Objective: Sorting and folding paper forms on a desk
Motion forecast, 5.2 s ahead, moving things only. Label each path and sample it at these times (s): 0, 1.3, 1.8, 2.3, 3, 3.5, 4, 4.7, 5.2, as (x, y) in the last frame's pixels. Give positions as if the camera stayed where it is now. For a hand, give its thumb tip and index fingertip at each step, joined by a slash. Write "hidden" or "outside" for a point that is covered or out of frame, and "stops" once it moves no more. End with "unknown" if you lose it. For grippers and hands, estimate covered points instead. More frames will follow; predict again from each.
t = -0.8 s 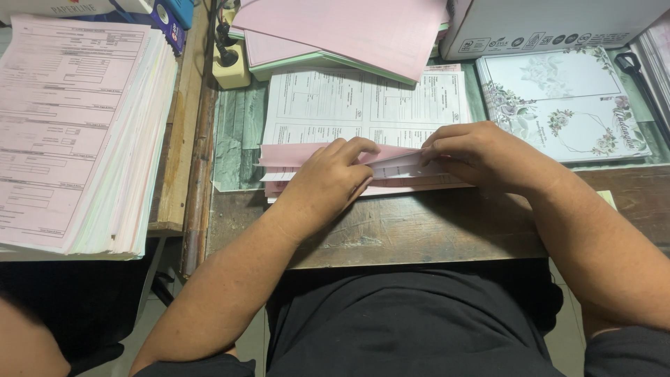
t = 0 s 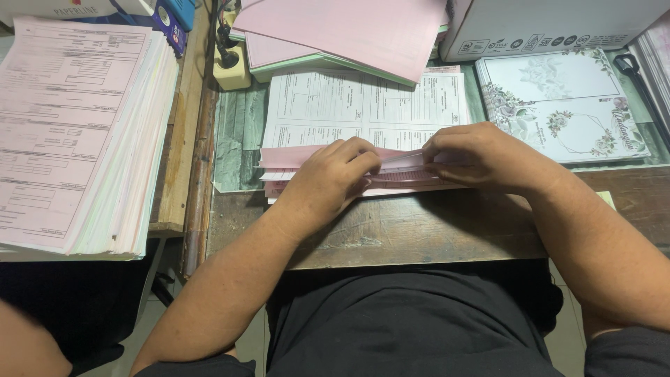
left hand: (372, 177)/(376, 170) (370, 180)/(371, 176) (373, 181)/(375, 175) (373, 172)/(375, 168) (375, 190)/(369, 190) (374, 185)/(383, 170) (377, 184)/(377, 170) (382, 184)/(373, 190) (377, 189)/(373, 187)
right hand: (433, 171)/(426, 165) (432, 176)/(422, 166) (439, 162)/(431, 162) (432, 174)/(428, 166) (443, 162)/(437, 154) (443, 163)/(440, 160) (437, 162)/(433, 165) (437, 162)/(435, 153) (436, 158)/(436, 143)

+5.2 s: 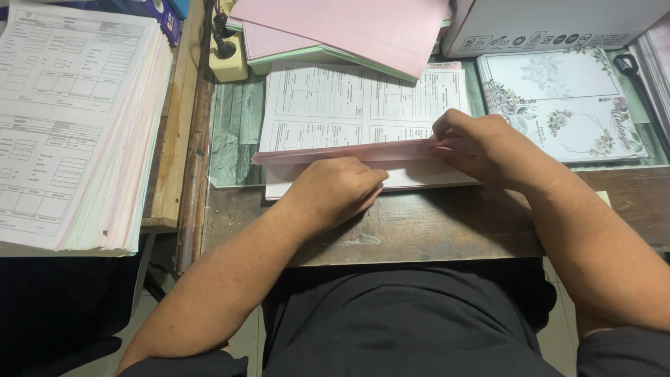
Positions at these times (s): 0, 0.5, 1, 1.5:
right hand: (438, 155)/(438, 140) (443, 160)/(439, 156) (439, 160)/(422, 155) (445, 166)/(421, 158)

